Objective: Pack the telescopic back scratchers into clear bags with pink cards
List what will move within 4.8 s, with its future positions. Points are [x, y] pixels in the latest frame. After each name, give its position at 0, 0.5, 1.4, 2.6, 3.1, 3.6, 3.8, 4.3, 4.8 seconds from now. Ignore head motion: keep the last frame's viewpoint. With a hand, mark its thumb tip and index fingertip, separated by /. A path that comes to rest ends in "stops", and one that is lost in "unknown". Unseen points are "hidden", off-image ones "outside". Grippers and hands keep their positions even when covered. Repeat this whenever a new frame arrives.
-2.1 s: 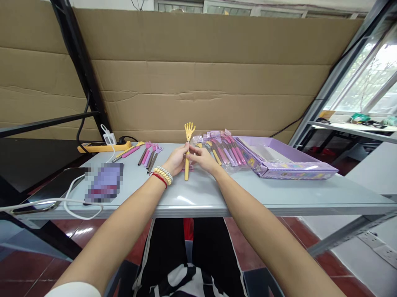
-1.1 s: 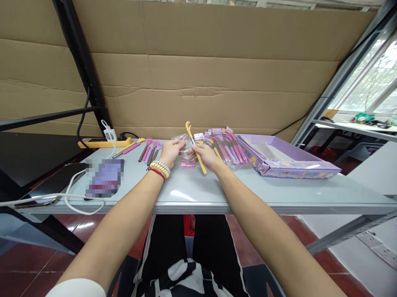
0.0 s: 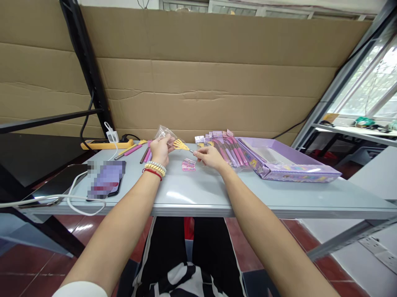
yellow back scratcher: [194, 152] [195, 152] [195, 151] [190, 148] [182, 143] [173, 138] [177, 139] [180, 142] [180, 137]
clear plastic bag: [165, 136] [165, 137] [167, 135] [172, 137] [161, 129] [166, 133] [173, 135] [178, 138] [178, 133]
left hand: [171, 134]/[170, 138] [172, 133]/[171, 138] [172, 131]/[171, 136] [182, 134]/[180, 138] [184, 138]/[183, 141] [181, 137]/[181, 141] [187, 142]/[187, 146] [191, 144]/[188, 148] [192, 150]/[189, 146]
right hand: [193, 154]/[194, 159] [195, 152]/[198, 159] [195, 152]/[198, 159] [191, 150]/[194, 155] [191, 152]/[194, 149] [192, 155]/[194, 150] [189, 158]/[190, 152] [187, 163]/[188, 149] [188, 161]/[189, 144]

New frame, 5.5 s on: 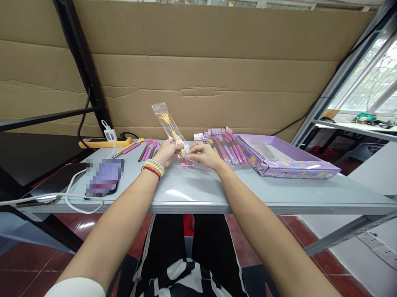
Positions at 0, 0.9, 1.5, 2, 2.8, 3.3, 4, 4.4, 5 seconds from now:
yellow back scratcher: [173, 134] [179, 129] [186, 130] [189, 133] [207, 135] [210, 137] [203, 141] [184, 125] [188, 133]
clear plastic bag: [171, 130] [177, 123] [185, 124] [189, 128] [210, 131] [214, 134] [206, 137] [185, 120] [191, 128]
left hand: [186, 145]/[182, 142] [192, 147]/[187, 141] [195, 152]/[193, 143] [193, 162]/[196, 150] [194, 160]/[195, 152] [194, 155]/[192, 148] [197, 164]/[193, 157] [183, 148]/[182, 145] [178, 152]/[180, 149]
right hand: [186, 158]/[188, 157] [185, 160]/[186, 160] [187, 153]/[197, 156] [185, 154]/[201, 157] [188, 152]/[193, 154] [191, 148]/[195, 151] [188, 158]/[193, 151] [193, 147]/[195, 151] [189, 160]/[190, 158]

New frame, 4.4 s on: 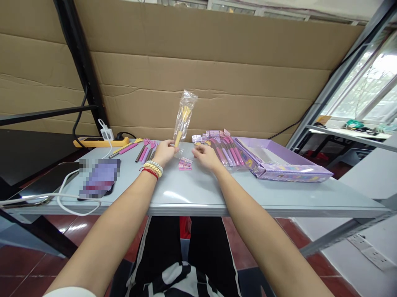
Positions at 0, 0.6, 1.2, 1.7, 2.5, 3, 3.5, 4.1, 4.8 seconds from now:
yellow back scratcher: [182, 126] [187, 134] [194, 143] [195, 148] stops
clear plastic bag: [184, 121] [190, 129] [200, 138] [204, 144] [200, 147] stops
pink card: [185, 162] [186, 159] [217, 133] [228, 134] [227, 137] [225, 136] [224, 137] [217, 137] [217, 137]
left hand: [181, 149]/[180, 146] [176, 153]/[178, 151] [176, 156]/[180, 153] [174, 158]/[180, 156] [172, 158]/[177, 156] [173, 158]/[177, 157] stops
right hand: [191, 149]/[193, 153] [187, 162]/[188, 160] [217, 140]/[216, 142] [228, 136]/[232, 140] [225, 141]/[227, 136] [222, 140]/[222, 139] [227, 140]/[223, 138] [218, 142]/[220, 136] [216, 141]/[217, 139]

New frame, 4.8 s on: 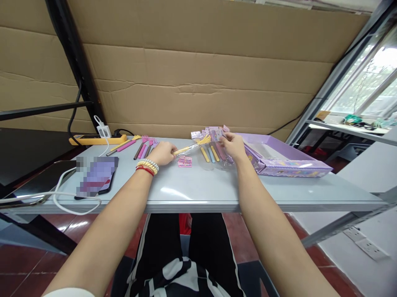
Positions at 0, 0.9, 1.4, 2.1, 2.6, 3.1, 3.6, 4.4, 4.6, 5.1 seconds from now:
yellow back scratcher: [192, 146] [200, 137] [204, 139] [202, 141] [203, 141] [198, 144] [186, 139] [202, 146] stops
clear plastic bag: [198, 143] [202, 132] [208, 134] [206, 137] [207, 138] [201, 141] [186, 137] [202, 144] stops
pink card: [216, 133] [215, 110] [225, 113] [225, 119] [221, 118] [211, 120] [183, 119] [199, 132] stops
left hand: [172, 157]/[177, 157] [194, 157]/[191, 153] [194, 156]/[188, 149] [195, 152]/[187, 152] [195, 153]/[187, 152] [195, 160]/[196, 155] [192, 151]/[190, 151] [183, 147]/[183, 146] [181, 150]/[184, 148] [179, 151]/[183, 151]
right hand: [215, 137]/[217, 136] [187, 156]/[189, 148] [190, 151]/[192, 154] [189, 158]/[189, 155] [186, 159]/[189, 156] [189, 161]/[188, 149] [187, 152]/[190, 148] [202, 154]/[202, 151] [204, 153]/[205, 151] [201, 151]/[205, 151]

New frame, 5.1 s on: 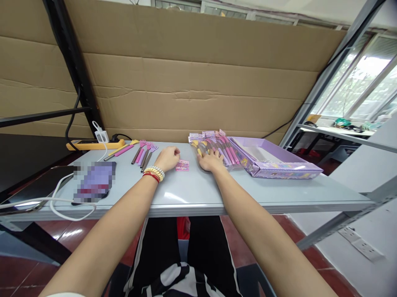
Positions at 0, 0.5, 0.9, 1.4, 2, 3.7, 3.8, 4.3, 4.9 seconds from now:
purple-claw telescopic back scratcher: [148, 159] [148, 159] [151, 149] [189, 149] [203, 144] [250, 165] [249, 162] [224, 163] [220, 147]
left hand: [177, 155]/[180, 155] [177, 160]/[179, 157] [154, 157]/[149, 154] [179, 152]/[180, 151] [154, 152]/[151, 150] [135, 160]/[132, 162] [140, 160]/[136, 165] [185, 163]/[177, 168] [146, 145]/[145, 147]
right hand: [198, 154]/[202, 154] [191, 152]/[191, 150] [193, 152]/[192, 156] [188, 147]/[191, 155] [204, 136]/[205, 142] [337, 158]/[342, 172] [324, 151]/[324, 164] [244, 148]/[241, 160] [288, 135]/[289, 147]

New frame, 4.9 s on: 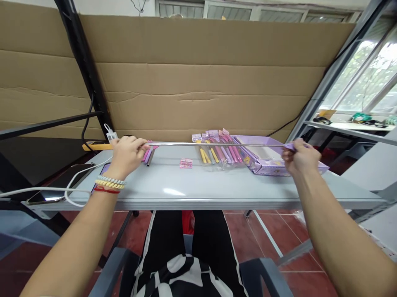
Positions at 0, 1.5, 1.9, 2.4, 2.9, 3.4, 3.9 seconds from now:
purple-claw telescopic back scratcher: [217, 144] [202, 145] [203, 144] [217, 141] [217, 143] [218, 147] [219, 150]
purple handle grip: hidden hidden hidden [180, 145] [187, 151] [204, 155] [206, 156]
pink-claw back scratcher with bare shaft: [151, 155] [159, 153] [162, 152] stops
left hand: [152, 144]/[151, 146] [154, 155]/[151, 155] [158, 157]/[155, 157] [175, 147]/[178, 146] [183, 152]/[185, 154] [204, 155]/[201, 163] [204, 158]/[200, 166]
right hand: [288, 132]/[290, 145] [207, 131]/[204, 142] [208, 132]/[205, 142] [224, 135]/[220, 138] [228, 131]/[228, 138] [227, 130]/[225, 145] [239, 129]/[229, 145]

